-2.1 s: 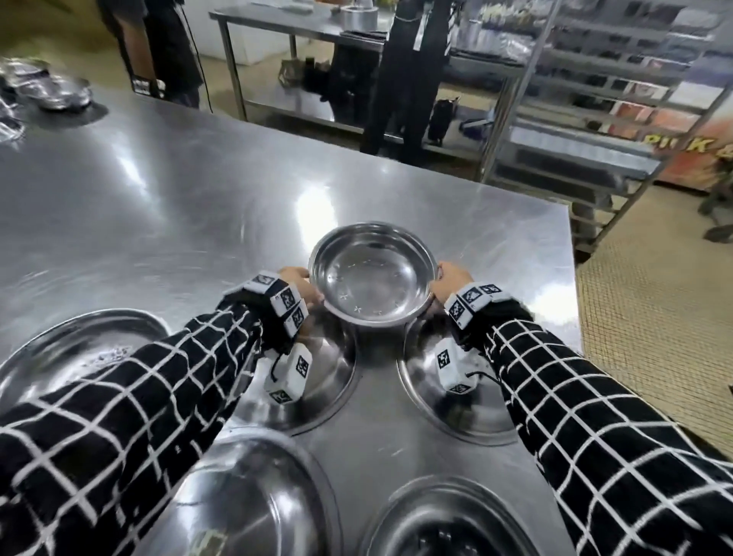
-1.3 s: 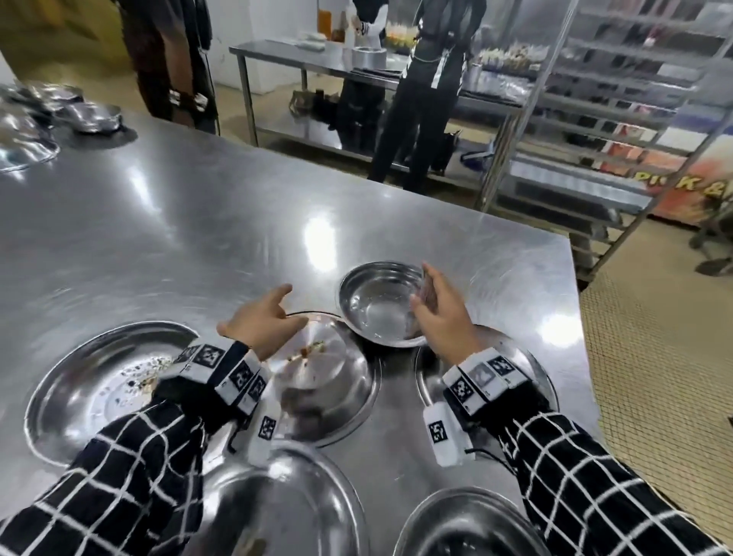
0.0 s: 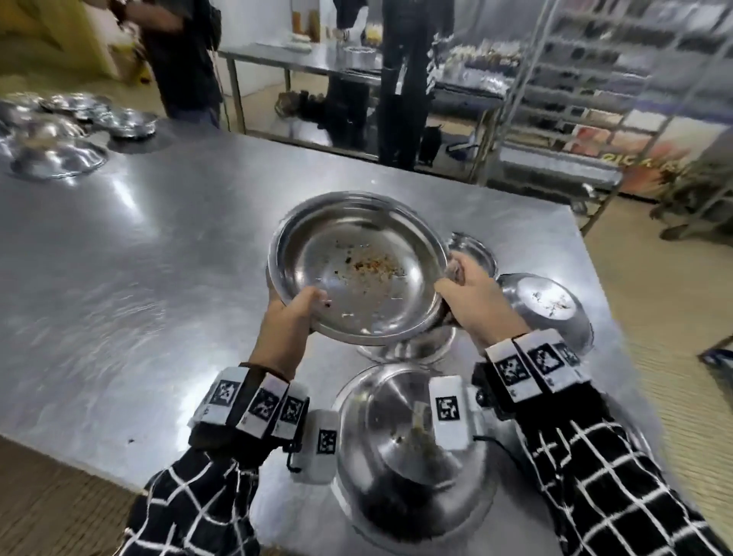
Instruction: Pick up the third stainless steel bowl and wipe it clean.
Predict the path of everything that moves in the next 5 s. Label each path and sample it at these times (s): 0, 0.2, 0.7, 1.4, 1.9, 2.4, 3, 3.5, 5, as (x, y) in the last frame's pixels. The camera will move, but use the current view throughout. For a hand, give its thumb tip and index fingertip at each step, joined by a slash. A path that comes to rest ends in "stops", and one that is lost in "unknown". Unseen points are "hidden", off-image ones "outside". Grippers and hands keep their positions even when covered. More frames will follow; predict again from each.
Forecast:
medium stainless steel bowl: (361, 268) (548, 296) outside outside outside outside outside outside outside
gray-brown wiping cloth: (454, 271) (678, 345) outside outside outside outside outside outside outside
left hand: (332, 296)/(327, 268) (512, 307)/(507, 295) outside outside outside outside outside outside outside
right hand: (446, 285)/(443, 268) (656, 352)/(656, 333) outside outside outside outside outside outside outside

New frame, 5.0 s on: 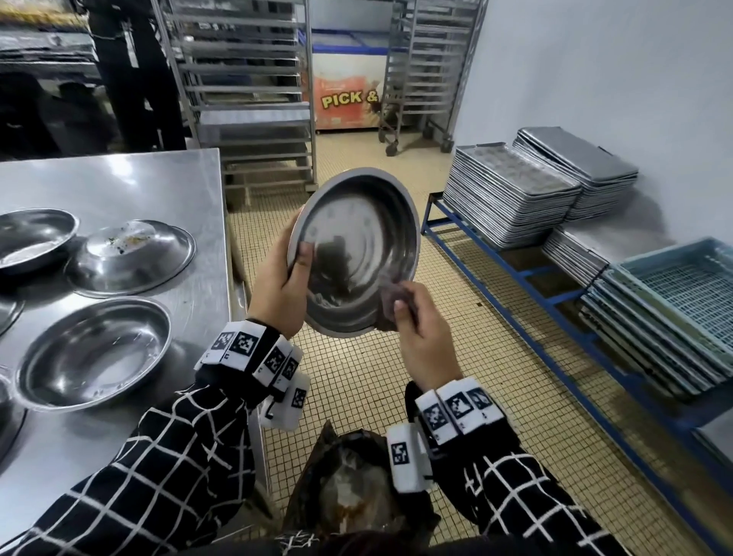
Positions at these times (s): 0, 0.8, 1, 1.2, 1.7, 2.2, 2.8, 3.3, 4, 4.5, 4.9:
medium stainless steel bowl: (354, 252) (368, 244) (372, 280) (371, 299) (369, 251) (337, 283) (341, 269) (358, 302) (340, 249) (336, 259) (341, 251)
gray-brown wiping cloth: (394, 302) (378, 297) (449, 261) (434, 262) (452, 272) (379, 300) (332, 320) (412, 257) (419, 278) (308, 303) (313, 292)
left hand: (309, 239)/(304, 216) (317, 226)/(319, 199) (321, 251)/(330, 239) (321, 256)/(327, 257) (353, 293)/(324, 250) (305, 268)/(288, 241) (294, 243)/(287, 227) (311, 261)/(326, 274) (299, 277)/(297, 274) (281, 247)/(293, 251) (289, 232)/(298, 224)
right hand: (387, 305)/(380, 294) (374, 320)/(371, 288) (413, 288)/(434, 253) (420, 275)/(436, 254) (431, 276)/(437, 270) (351, 327)/(358, 302) (339, 342)/(320, 332) (397, 283)/(412, 246) (406, 273)/(405, 279) (293, 339)/(290, 309) (304, 321)/(292, 293)

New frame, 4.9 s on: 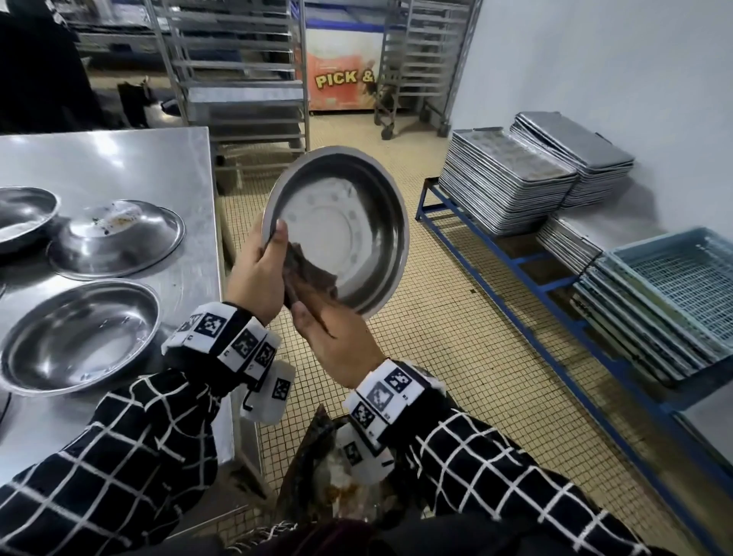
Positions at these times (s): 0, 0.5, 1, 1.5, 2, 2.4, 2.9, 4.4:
medium stainless steel bowl: (334, 233) (348, 264) (361, 234) (343, 200) (317, 218) (341, 225) (335, 250) (355, 268)
gray-brown wiping cloth: (306, 275) (420, 237) (450, 240) (445, 234) (332, 281) (303, 259) (401, 230) (426, 240)
left hand: (279, 211)/(290, 204) (294, 230)/(318, 248) (321, 232)/(275, 180) (304, 247)/(269, 206) (270, 222)/(270, 182) (282, 209)/(283, 187) (277, 230)/(278, 221) (289, 247)/(310, 245)
right hand: (296, 304)/(283, 276) (389, 259)/(416, 224) (436, 244)/(437, 239) (435, 227)/(441, 220) (326, 291)/(319, 271) (287, 280)/(278, 248) (392, 246)/(401, 209) (430, 234)/(432, 208)

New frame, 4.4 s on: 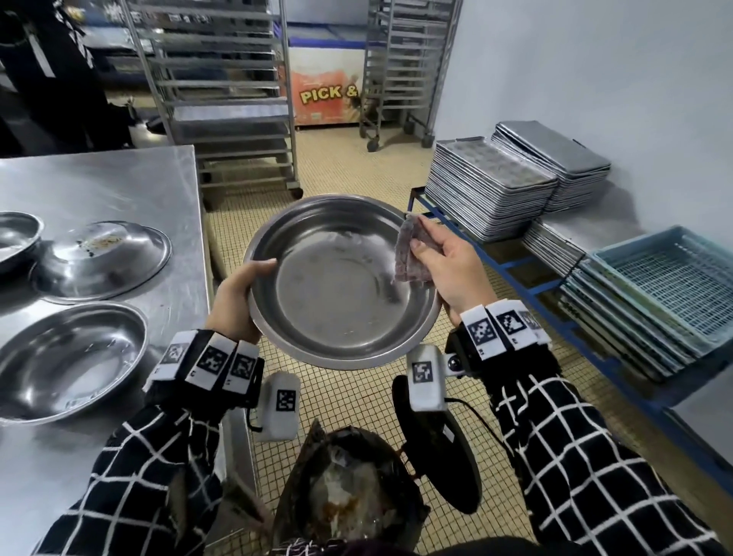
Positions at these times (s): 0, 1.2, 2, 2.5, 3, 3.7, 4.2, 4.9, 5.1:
medium stainless steel bowl: (342, 281) (332, 280) (336, 294) (300, 246) (357, 293) (358, 282) (351, 279) (333, 308) (329, 310)
gray-brown wiping cloth: (411, 250) (407, 253) (400, 253) (385, 277) (410, 259) (369, 219) (361, 226) (352, 233) (378, 263)
left hand: (275, 263)/(296, 259) (253, 256)/(279, 250) (272, 260)/(292, 263) (263, 254)/(281, 259) (310, 254)/(313, 274) (289, 252)/(311, 257) (287, 257)/(309, 260) (289, 272)/(303, 296) (286, 273)/(297, 300)
right hand: (414, 244)/(415, 219) (410, 251)/(407, 223) (404, 249)/(392, 240) (380, 301)/(377, 270) (416, 251)/(408, 245) (356, 260)/(372, 214) (339, 278)/(355, 233) (356, 260)/(360, 237) (371, 275)/(374, 253)

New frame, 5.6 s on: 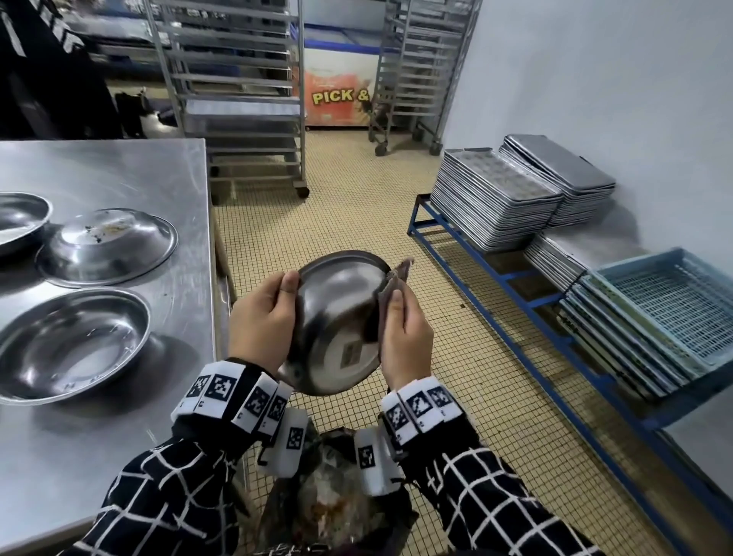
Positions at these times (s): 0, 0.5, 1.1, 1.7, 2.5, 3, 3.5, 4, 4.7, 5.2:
medium stainless steel bowl: (337, 322) (342, 324) (370, 351) (353, 326) (376, 337) (356, 349) (354, 341) (361, 331) (373, 361) (363, 331)
gray-brown wiping cloth: (391, 291) (412, 282) (406, 281) (405, 298) (450, 306) (359, 312) (389, 313) (436, 322) (403, 288) (425, 297)
left hand: (293, 272)/(302, 299) (279, 277)/(297, 300) (330, 306)/(336, 323) (317, 279)/(325, 299) (313, 313)/(324, 303) (329, 298)/(339, 311) (314, 289)/(325, 315) (299, 282)/(318, 304) (339, 307)/(348, 319) (311, 279)/(324, 303)
right hand: (397, 293)/(392, 279) (422, 293)/(404, 284) (418, 281)/(413, 274) (400, 303)/(402, 283) (451, 294)/(435, 300) (362, 313)/(363, 296) (380, 323)/(388, 296) (437, 317)/(424, 311) (394, 298)/(401, 285) (423, 308)/(427, 291)

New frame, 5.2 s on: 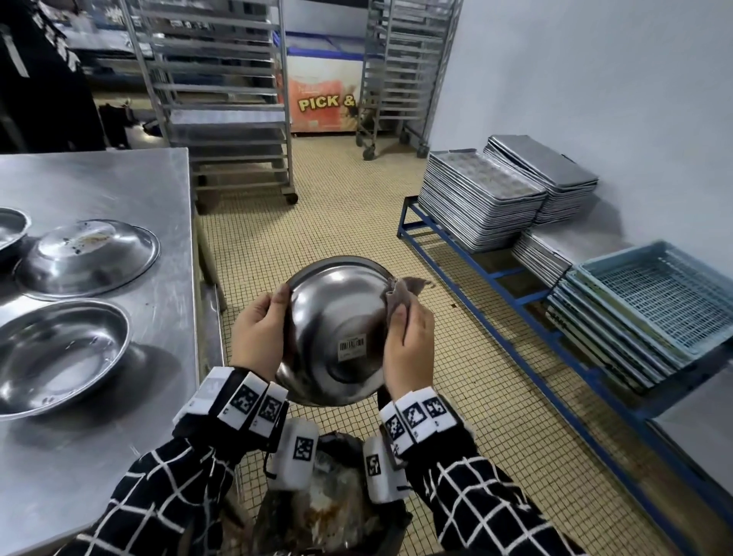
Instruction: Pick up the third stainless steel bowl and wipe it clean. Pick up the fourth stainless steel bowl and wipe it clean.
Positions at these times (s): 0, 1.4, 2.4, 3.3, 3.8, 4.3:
medium stainless steel bowl: (339, 331) (234, 349) outside outside outside outside
gray-brown wiping cloth: (402, 296) (343, 344) outside outside outside outside
left hand: (286, 282)/(301, 305) (154, 337)/(170, 310) outside outside outside outside
right hand: (399, 306)/(404, 291) (315, 347)/(313, 357) outside outside outside outside

